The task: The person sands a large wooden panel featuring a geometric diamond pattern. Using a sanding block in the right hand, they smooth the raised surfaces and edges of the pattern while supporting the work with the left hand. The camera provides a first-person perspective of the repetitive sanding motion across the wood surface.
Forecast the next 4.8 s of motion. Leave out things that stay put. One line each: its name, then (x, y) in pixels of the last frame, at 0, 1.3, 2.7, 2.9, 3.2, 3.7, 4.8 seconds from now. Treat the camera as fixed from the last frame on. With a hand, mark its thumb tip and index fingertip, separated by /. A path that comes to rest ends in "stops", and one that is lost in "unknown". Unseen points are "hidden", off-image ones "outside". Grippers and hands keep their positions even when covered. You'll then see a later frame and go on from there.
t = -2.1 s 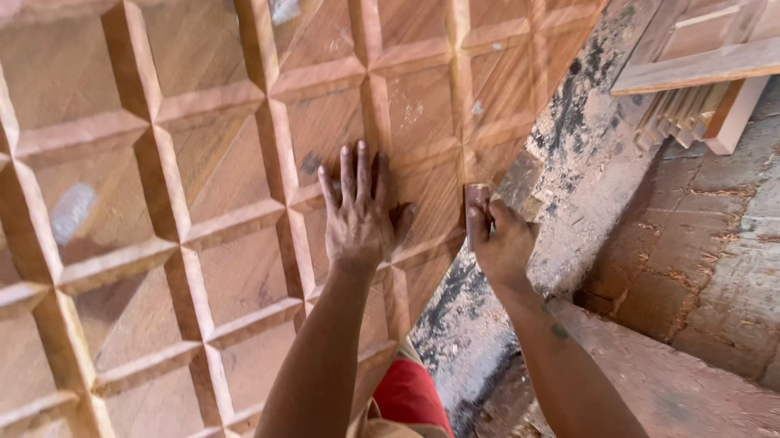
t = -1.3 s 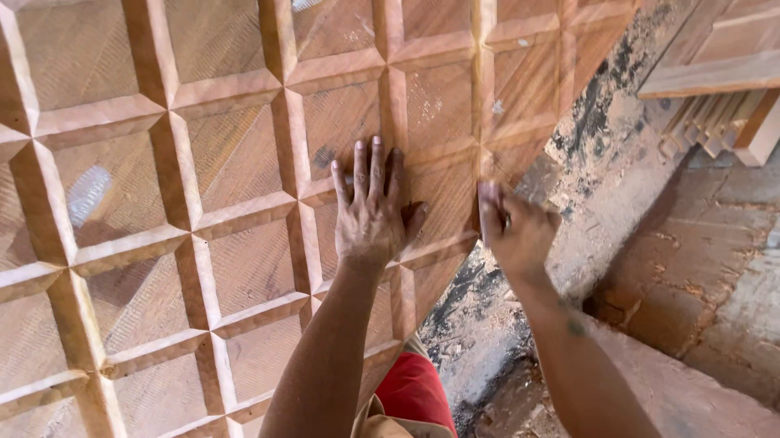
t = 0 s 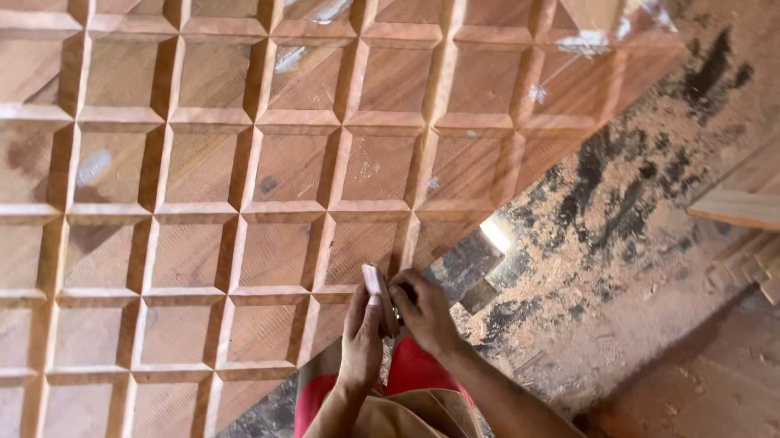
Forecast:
small reddish sanding block: (379, 296) (413, 218) (421, 227) (457, 219) (436, 191) (424, 223) (430, 202)
left hand: (378, 295)/(384, 283) (423, 231)/(402, 227) (443, 231)/(425, 223) (457, 230)/(450, 218) (439, 204)/(423, 194) (435, 225)/(420, 220) (438, 211)/(426, 205)
right hand: (391, 287)/(389, 289) (550, 76)/(592, 80) unknown

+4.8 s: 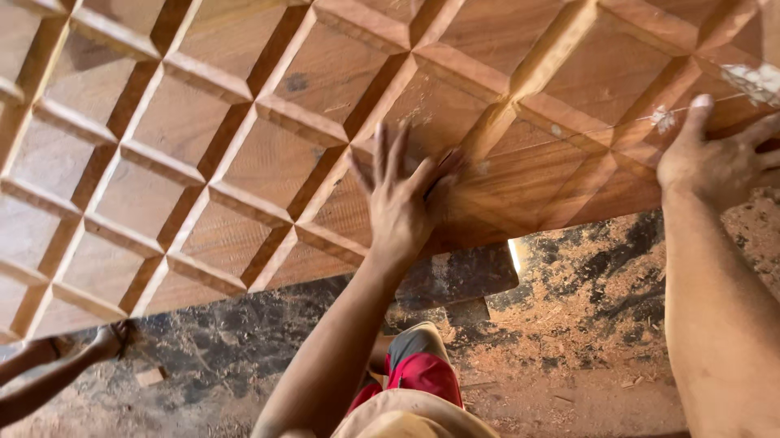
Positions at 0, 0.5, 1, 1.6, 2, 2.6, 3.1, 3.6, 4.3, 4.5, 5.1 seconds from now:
small reddish sanding block: (441, 173) (389, 236) (389, 248) (442, 159) (478, 122) (459, 140) (416, 185) (444, 167) (438, 165) (481, 101) (454, 138)
left hand: (444, 189)/(435, 175) (408, 226)/(401, 213) (412, 233)/(406, 218) (438, 189)/(429, 175) (472, 151)/(467, 132) (467, 147)/(456, 128) (440, 171)/(437, 156) (458, 152)/(454, 131) (459, 155)/(431, 148) (482, 119)/(459, 107) (463, 142)/(446, 127)
right hand: (701, 105)/outside (699, 104)/(779, 115) (714, 82)/(706, 106) (705, 84)/(729, 121) (699, 95)/outside (697, 96)/outside (687, 100)/outside (687, 108)/outside (693, 101)/outside (688, 107)/outside (691, 99)/outside

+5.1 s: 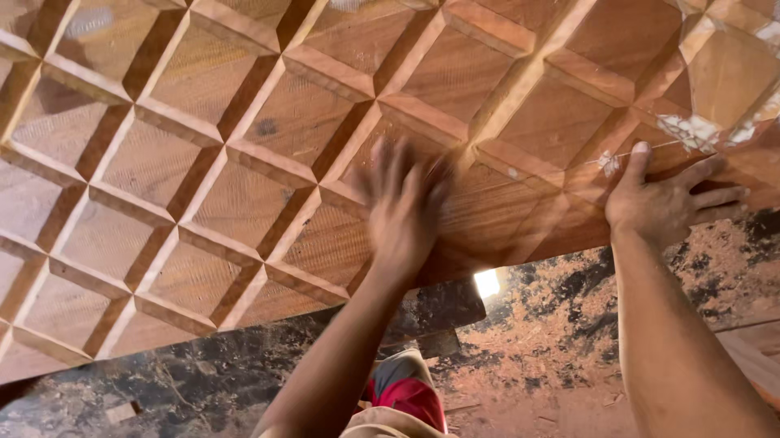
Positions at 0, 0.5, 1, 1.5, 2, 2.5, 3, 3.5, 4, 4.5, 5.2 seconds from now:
small reddish sanding block: (436, 175) (402, 206) (424, 187) (460, 147) (478, 122) (446, 162) (411, 211) (400, 227) (421, 235) (430, 195) (430, 217)
left hand: (444, 180)/(428, 165) (422, 197)/(411, 186) (433, 184)/(419, 175) (457, 156)/(447, 138) (448, 155)/(452, 127) (435, 171)/(439, 148) (424, 207)/(416, 189) (426, 210)/(417, 201) (441, 215)/(428, 205) (444, 196)/(434, 182) (447, 212)/(438, 201)
right hand: (641, 145)/(727, 160) (642, 148)/(728, 168) (630, 156)/(717, 172) (635, 158)/(722, 174) (631, 159)/(720, 176) (633, 159)/(722, 175) (626, 155)/(708, 162) (639, 146)/(728, 165) (648, 149)/(732, 169) (645, 154)/(732, 175) (653, 145)/(739, 162)

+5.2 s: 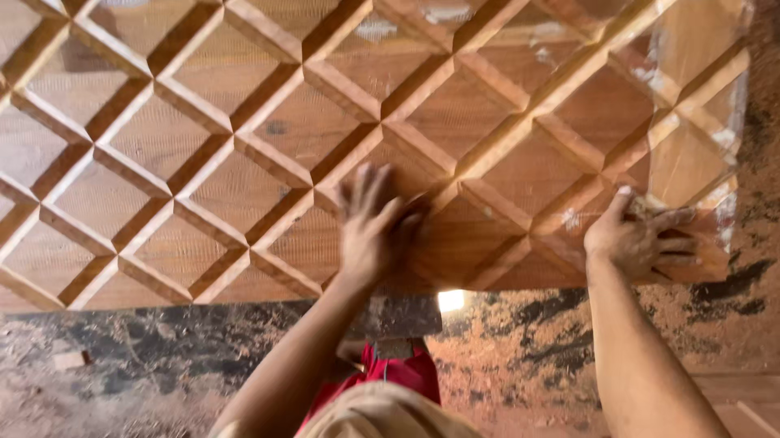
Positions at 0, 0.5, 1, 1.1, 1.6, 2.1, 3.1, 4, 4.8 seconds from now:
small reddish sanding block: (411, 212) (370, 251) (333, 274) (332, 279) (357, 273) (386, 251) (394, 246) (354, 276) (382, 249)
left hand: (427, 210)/(421, 199) (389, 247)/(381, 234) (354, 269)/(345, 257) (352, 276)/(339, 266) (359, 293)/(356, 265) (383, 278)/(389, 247) (387, 275)/(388, 250) (344, 278)/(356, 262) outside
right hand: (624, 180)/(695, 209) (649, 173)/(700, 202) (650, 178)/(664, 214) (643, 177)/(676, 207) (639, 169)/(712, 195) (653, 177)/(685, 208) (658, 180)/(655, 206) (433, 251)/(462, 235) (382, 243)/(395, 259)

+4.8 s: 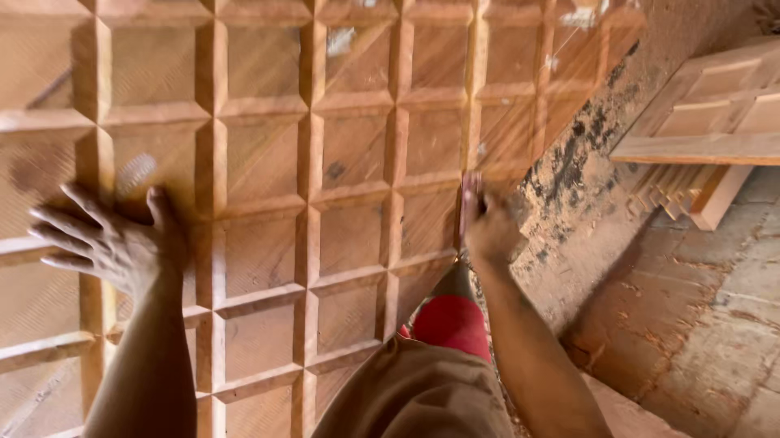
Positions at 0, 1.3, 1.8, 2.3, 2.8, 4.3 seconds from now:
small reddish sanding block: (469, 204) (472, 197) (469, 218) (473, 169) (473, 187) (474, 168)
left hand: (155, 188)/(61, 188) (328, 205)/(310, 152) (328, 204)/(306, 154) (328, 206)/(308, 156) stops
right hand: (469, 200)/(481, 202) (479, 177)/(483, 192) (472, 195)/(478, 207) (478, 165)/(480, 181) (477, 175)/(483, 187) (475, 159)/(480, 172)

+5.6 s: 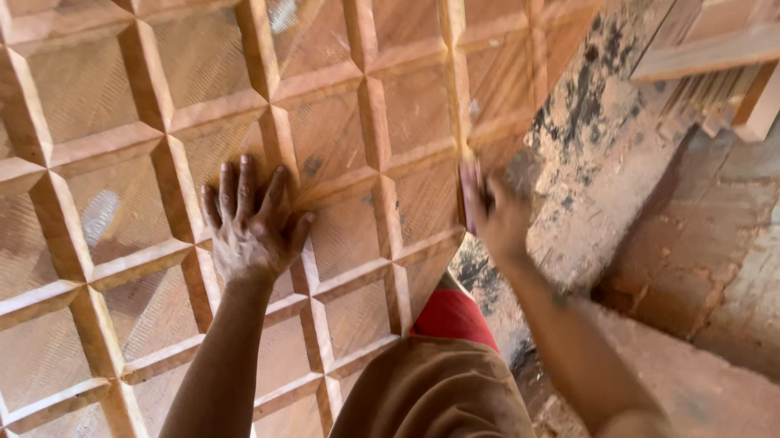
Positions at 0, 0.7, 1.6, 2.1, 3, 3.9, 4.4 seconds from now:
small reddish sanding block: (470, 193) (471, 116) (465, 77) (466, 119) (473, 127) (462, 48) (471, 52)
right hand: (468, 169)/(476, 182) (471, 106)/(480, 121) (461, 70)/(475, 91) (464, 95)/(475, 111) (469, 92)/(474, 98) (461, 40)/(465, 63) (466, 41)/(471, 56)

